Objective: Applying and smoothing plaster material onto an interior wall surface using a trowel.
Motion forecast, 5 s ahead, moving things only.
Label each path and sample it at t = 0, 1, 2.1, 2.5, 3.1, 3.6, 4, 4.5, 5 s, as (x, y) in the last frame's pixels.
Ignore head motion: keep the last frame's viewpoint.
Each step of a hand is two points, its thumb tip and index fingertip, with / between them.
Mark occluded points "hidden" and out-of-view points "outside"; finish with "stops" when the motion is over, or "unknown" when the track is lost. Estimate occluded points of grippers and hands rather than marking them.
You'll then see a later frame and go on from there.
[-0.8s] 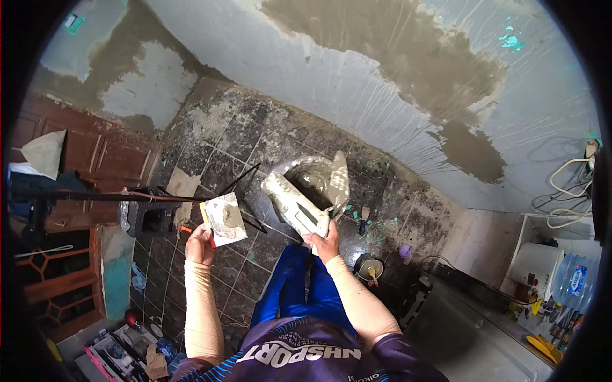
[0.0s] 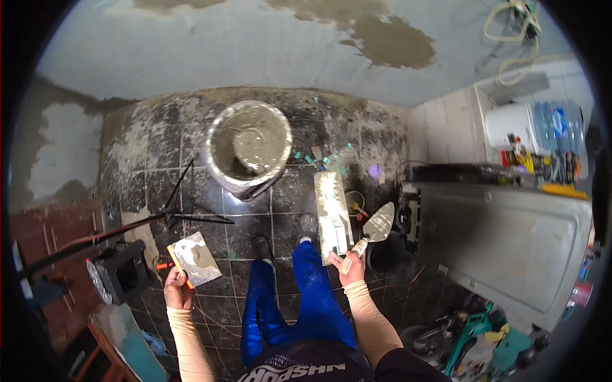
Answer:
square scraper with orange grip: (195, 260) (301, 234) (206, 223) (210, 223) (205, 194) (239, 173) (243, 168) (214, 155) (218, 155)
pointed trowel with pale handle: (376, 227) (377, 211) (256, 145) (244, 134) (249, 136) (304, 165) (301, 160) (274, 135) (255, 147)
long rectangular plastering float: (332, 215) (352, 200) stops
left hand: (182, 274)/(184, 266) (295, 239)/(295, 234) (204, 242)/(203, 236) (205, 241)/(205, 236) (199, 214)/(200, 206) (221, 188)/(225, 176) (226, 183)/(231, 171) (198, 172)/(202, 163) (200, 169)/(204, 161)
right hand: (347, 253)/(353, 245) (354, 222)/(360, 219) (280, 141)/(281, 138) (274, 140)/(276, 139) (303, 160)/(293, 143) (367, 201)/(348, 188) (369, 166)/(355, 173) (341, 160)/(329, 163) (316, 166)/(308, 177)

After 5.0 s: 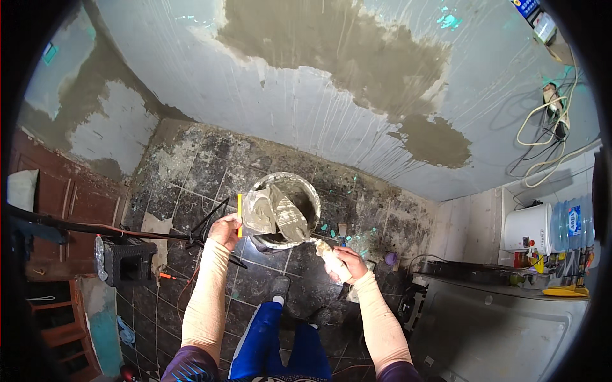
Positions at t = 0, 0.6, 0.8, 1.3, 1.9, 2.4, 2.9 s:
square scraper with orange grip: (258, 213) (275, 209) (307, 214) (365, 207) (438, 133) (503, 84) (530, 61)
pointed trowel with pale handle: (292, 220) (346, 241) (380, 251) (443, 228) (485, 170) (538, 107) (549, 71)
left hand: (239, 219)/(244, 214) (258, 223)/(261, 218) (291, 230)/(291, 219) (355, 228)/(348, 198) (429, 145)/(424, 124) (499, 97)/(494, 81) (534, 77)/(526, 60)
right hand: (337, 250)/(328, 258) (367, 287)/(355, 284) (392, 299)/(380, 293) (445, 274)/(439, 271) (483, 225)/(481, 221) (542, 164)/(546, 156) (564, 133)/(569, 120)

